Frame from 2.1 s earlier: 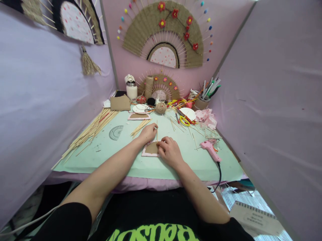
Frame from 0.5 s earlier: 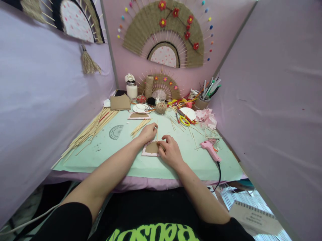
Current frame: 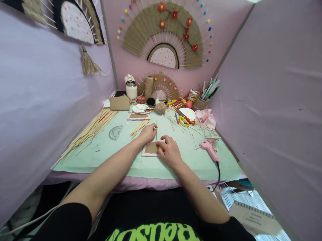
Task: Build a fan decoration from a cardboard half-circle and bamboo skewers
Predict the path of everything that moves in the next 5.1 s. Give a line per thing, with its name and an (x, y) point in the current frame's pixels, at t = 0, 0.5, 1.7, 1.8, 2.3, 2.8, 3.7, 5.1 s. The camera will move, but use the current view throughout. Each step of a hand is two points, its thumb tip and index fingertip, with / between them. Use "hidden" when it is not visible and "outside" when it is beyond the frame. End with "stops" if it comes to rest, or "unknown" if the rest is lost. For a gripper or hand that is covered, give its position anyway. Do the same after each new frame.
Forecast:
pink hot glue gun: (210, 149) (210, 149) (210, 149) (210, 149) (210, 149) (210, 149) (210, 148) (163, 158)
bamboo skewer: hidden hidden hidden hidden hidden hidden (124, 117) (123, 142)
left hand: (155, 129)/(158, 127) (155, 130)/(158, 128) (147, 121)/(149, 118) (142, 121)/(143, 118) (140, 128)/(139, 127) (138, 127)/(139, 128) (130, 123)/(128, 125) (131, 148)/(133, 148)
right hand: (160, 147)/(156, 145) (160, 146)/(156, 145) (173, 140)/(172, 143) (175, 141)/(172, 146) (177, 140)/(171, 146) (176, 140)/(170, 146) (206, 151)/(213, 147) (166, 163)/(162, 171)

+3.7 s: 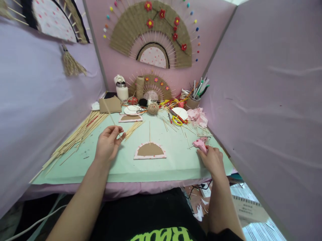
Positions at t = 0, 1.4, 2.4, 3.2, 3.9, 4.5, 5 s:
pink hot glue gun: (202, 146) (154, 162) (152, 161) (149, 162) (148, 162) (151, 162) (152, 162)
bamboo skewer: (113, 120) (113, 147) (112, 158) stops
left hand: (120, 127)/(117, 129) (122, 153)/(124, 152) (115, 153)/(124, 148) (119, 153)/(124, 150) stops
right hand: (199, 149)/(205, 145) (158, 166)/(156, 174) (155, 166)/(154, 174) (153, 168)/(153, 175) (153, 167)/(154, 176) (154, 167)/(156, 175) (155, 167)/(158, 177)

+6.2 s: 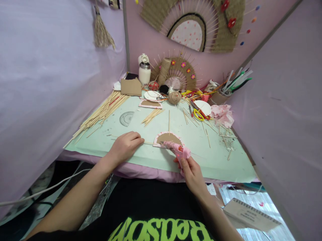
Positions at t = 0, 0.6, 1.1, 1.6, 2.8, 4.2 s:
pink hot glue gun: (180, 151) (184, 150) (221, 146) (221, 150) stops
left hand: (141, 141)/(143, 142) (142, 142)/(143, 143) (142, 141)/(143, 144) (142, 141)/(143, 144) (145, 145)/(150, 145) (145, 145)/(150, 146)
right hand: (181, 156)/(175, 162) (185, 155)/(178, 158) (218, 148)/(222, 146) (187, 150)/(187, 142) (164, 149)/(160, 146) (164, 148)/(159, 147)

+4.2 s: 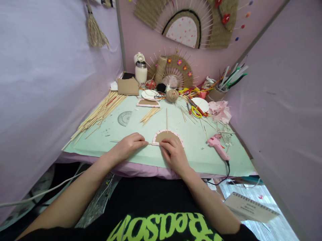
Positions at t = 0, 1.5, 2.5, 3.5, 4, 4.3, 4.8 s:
right hand: (162, 146)/(158, 145) (163, 147)/(159, 144) (197, 136)/(193, 135) (164, 146)/(158, 143) stops

